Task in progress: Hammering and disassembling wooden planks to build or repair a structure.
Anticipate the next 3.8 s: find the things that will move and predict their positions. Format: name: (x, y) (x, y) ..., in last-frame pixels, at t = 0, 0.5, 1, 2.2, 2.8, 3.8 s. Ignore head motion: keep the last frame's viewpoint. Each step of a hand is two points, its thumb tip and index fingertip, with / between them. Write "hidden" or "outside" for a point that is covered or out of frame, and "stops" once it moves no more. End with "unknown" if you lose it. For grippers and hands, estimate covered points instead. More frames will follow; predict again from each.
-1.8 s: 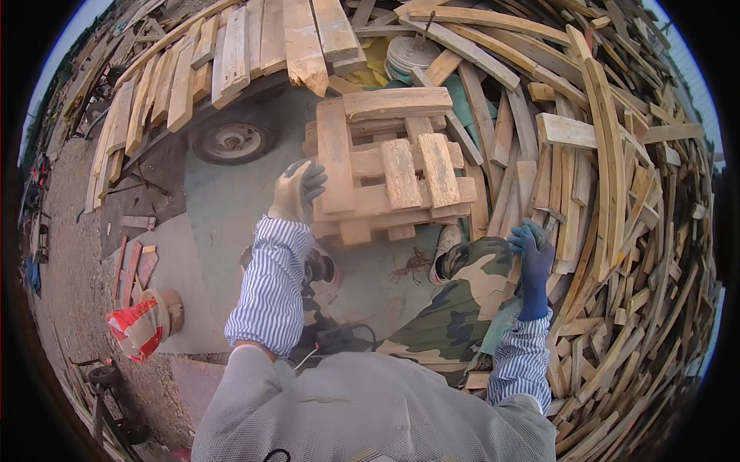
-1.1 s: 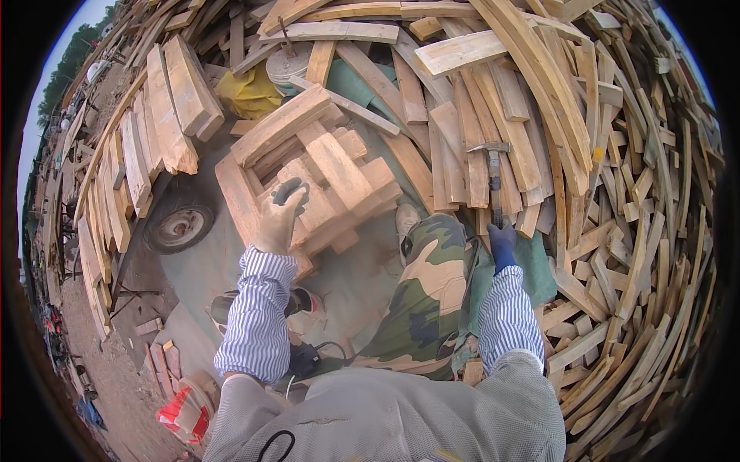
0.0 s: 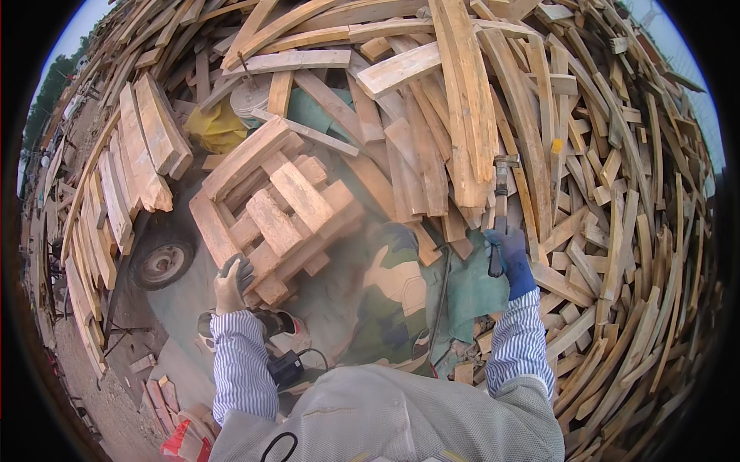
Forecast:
claw hammer: (501, 206) (370, 191) (366, 144) (317, 245) (278, 231) (227, 278)
wooden plank with a jagged broken end: (475, 87) (379, 53) (381, 50) (243, 233) (259, 232) (243, 245)
long yellowish wooden plank: (459, 104) (350, 48) stops
left hand: (236, 259)/(238, 254) (239, 185)/(228, 173) (361, 116)/(336, 79) (228, 289)/(211, 248) (257, 257)/(244, 230) (266, 246)/(245, 223)
right hand: (486, 231)/(486, 229) (391, 215)/(392, 214) (386, 237)/(390, 231) (409, 242)/(410, 238) (413, 247)/(415, 244) (363, 254)/(367, 245)

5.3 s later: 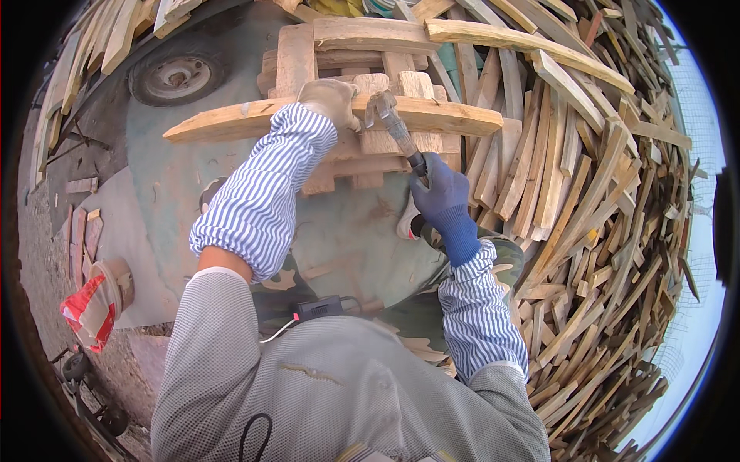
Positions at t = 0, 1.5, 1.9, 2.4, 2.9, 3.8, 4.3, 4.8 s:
claw hammer: (405, 141) (483, 100) (505, 146) (468, 172) (487, 189) (484, 181) (433, 161) (449, 154)
wooden plank with a jagged broken end: (341, 113) (331, 127) (331, 121) (353, 111) (355, 109) (355, 110) (352, 106) (348, 109)
left hand: (354, 128)/(346, 99) (359, 133)/(356, 113) (355, 130)/(351, 109) (350, 130)/(345, 103) (351, 127)/(347, 100) (349, 127)/(344, 100) stops
right hand: (415, 177)/(425, 168) (506, 117)/(502, 105) (505, 162)/(511, 151) (459, 182)/(470, 179) (472, 184)/(465, 184) (455, 177)/(450, 178) (419, 163)/(419, 170) (426, 153)/(424, 163)

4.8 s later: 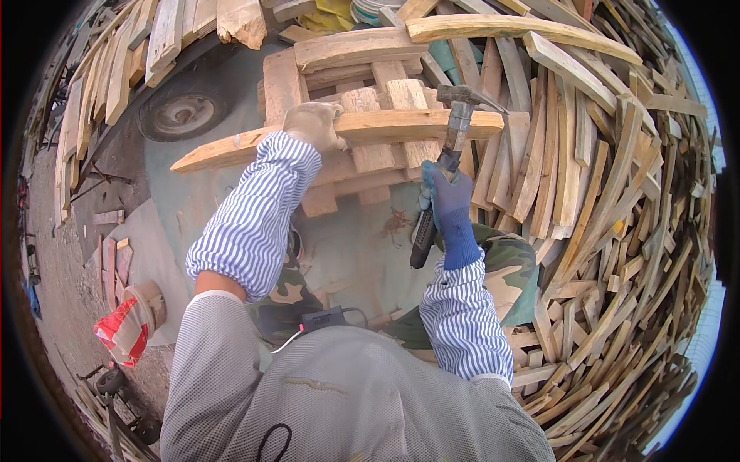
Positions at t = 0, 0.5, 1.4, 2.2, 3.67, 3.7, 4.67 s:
claw hammer: (447, 162) (514, 160) (398, 199) (439, 190) (490, 162) (490, 161) (373, 179)
wooden plank with a jagged broken end: (343, 128) (336, 135) (306, 144) (310, 148) (310, 140) (315, 136) (104, 36)
left hand: (344, 147)/(336, 118) (331, 152)/(330, 108) (351, 161)/(353, 117) (348, 160)/(355, 116) (340, 164)/(344, 114) (339, 165)/(346, 115) unknown
right hand: (423, 164)/(423, 175) (507, 184)/(509, 170) (432, 219)/(436, 224) (463, 208)/(475, 208) (517, 208)/(523, 207) (518, 210)/(523, 208) (374, 189)/(389, 178)

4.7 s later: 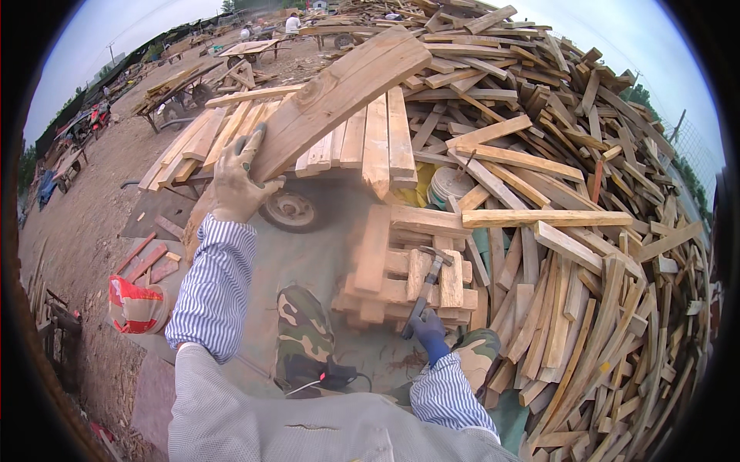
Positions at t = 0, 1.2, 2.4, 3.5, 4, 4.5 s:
wooden plank with a jagged broken end: (306, 115) (370, 149) (349, 134) stops
left hand: (282, 185)/(268, 127) (339, 193)/(335, 188) (317, 273)/(316, 264) (363, 292)/(365, 281) (366, 286)/(366, 279) (360, 282)/(363, 272)
right hand: (411, 317)/(423, 314) (388, 226)/(395, 212) (477, 309)/(485, 303) (479, 315)/(478, 309) (492, 299)/(499, 290) unknown

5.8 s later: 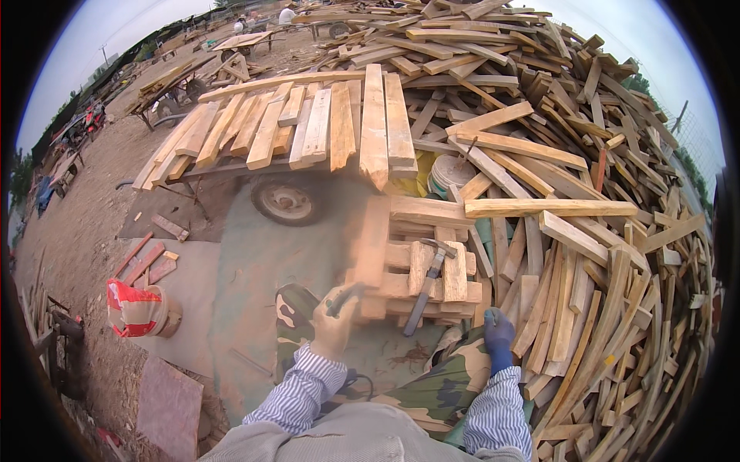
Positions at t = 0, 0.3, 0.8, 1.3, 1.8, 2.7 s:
left hand: (351, 298)/(355, 286) (374, 314)/(383, 304) (393, 320)/(398, 303) (396, 317)/(396, 304) (429, 324)/(430, 310) (410, 318)/(411, 299)
right hand: (487, 312)/(490, 309) (485, 316)/(487, 310) (483, 320)/(487, 313) (460, 307)/(465, 298) (435, 319)/(439, 316) (437, 315)/(437, 309)

